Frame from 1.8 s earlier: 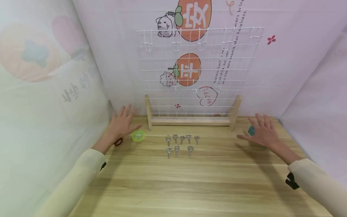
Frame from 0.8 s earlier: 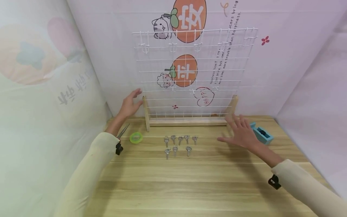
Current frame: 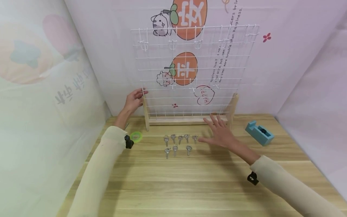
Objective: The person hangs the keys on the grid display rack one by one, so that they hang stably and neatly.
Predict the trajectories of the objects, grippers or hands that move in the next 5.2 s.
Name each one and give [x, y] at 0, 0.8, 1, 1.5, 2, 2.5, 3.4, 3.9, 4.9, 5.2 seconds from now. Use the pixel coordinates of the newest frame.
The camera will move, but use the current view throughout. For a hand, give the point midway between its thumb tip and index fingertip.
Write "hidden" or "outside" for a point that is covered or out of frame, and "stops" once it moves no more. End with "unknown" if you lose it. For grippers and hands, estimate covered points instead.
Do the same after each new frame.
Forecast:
silver key with ring: [166, 140] [166, 140] [166, 140] [166, 140] [166, 141] [166, 142] [160, 124] [154, 109] [144, 61] [142, 56]
right hand: [206, 128] [182, 128] [178, 131] [170, 134] [167, 135] [167, 137] [160, 119] [156, 101] [144, 49] [143, 43]

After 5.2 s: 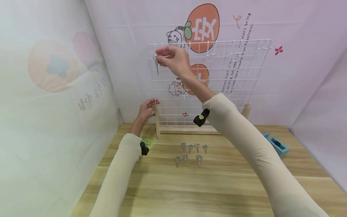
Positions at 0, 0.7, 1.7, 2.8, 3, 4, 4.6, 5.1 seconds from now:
silver key with ring: [183, 146] [183, 146] [183, 146] [183, 146] [183, 146] [183, 143] [181, 135] [180, 125]
right hand: [160, 56] [168, 65] [187, 112] [192, 136] [190, 139] [186, 139] [183, 130] [183, 118]

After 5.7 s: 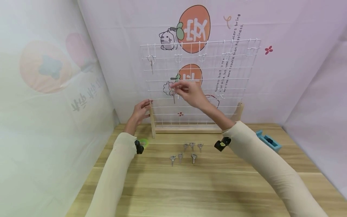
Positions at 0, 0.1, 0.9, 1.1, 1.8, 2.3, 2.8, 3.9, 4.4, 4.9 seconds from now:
silver key with ring: [174, 97] [174, 90] [178, 63] stops
right hand: [177, 88] [177, 81] [181, 54] [181, 55] [184, 58] [185, 74] [191, 101] [193, 140] [192, 143] [191, 143]

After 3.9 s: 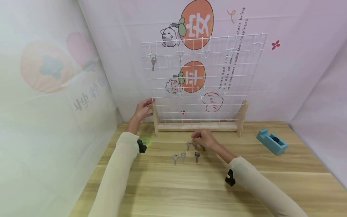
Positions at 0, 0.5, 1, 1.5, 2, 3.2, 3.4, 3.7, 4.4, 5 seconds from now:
silver key with ring: [188, 146] [188, 146] [188, 146] [189, 147] [192, 141] [197, 116] [197, 112] [199, 105] [204, 82] [207, 62]
right hand: [196, 139] [195, 142] [194, 142] [194, 140] [195, 137] [200, 110] [201, 105] [203, 97] [207, 75] [212, 54]

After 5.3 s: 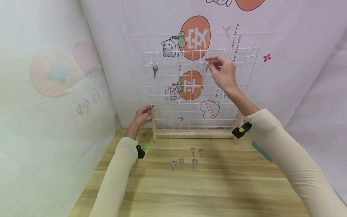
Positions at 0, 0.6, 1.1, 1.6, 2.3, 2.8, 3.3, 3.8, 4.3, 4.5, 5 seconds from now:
right hand: [211, 61] [211, 64] [210, 76] [208, 93] [203, 115] [203, 130] [201, 141] [198, 147] [198, 149] [197, 148] [198, 143]

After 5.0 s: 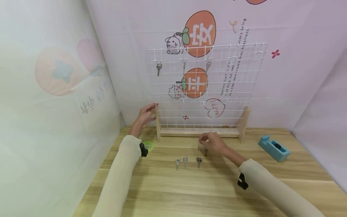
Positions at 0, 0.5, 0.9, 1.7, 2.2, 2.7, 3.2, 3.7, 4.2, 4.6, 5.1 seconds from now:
silver key with ring: [198, 145] [203, 136] [210, 128] [220, 111] [226, 92] [234, 72] [238, 65] [222, 110] [210, 142] stops
right hand: [203, 142] [207, 133] [213, 122] [225, 105] [232, 84] [241, 64] [246, 56] [245, 57] [236, 96] [222, 127] [220, 140]

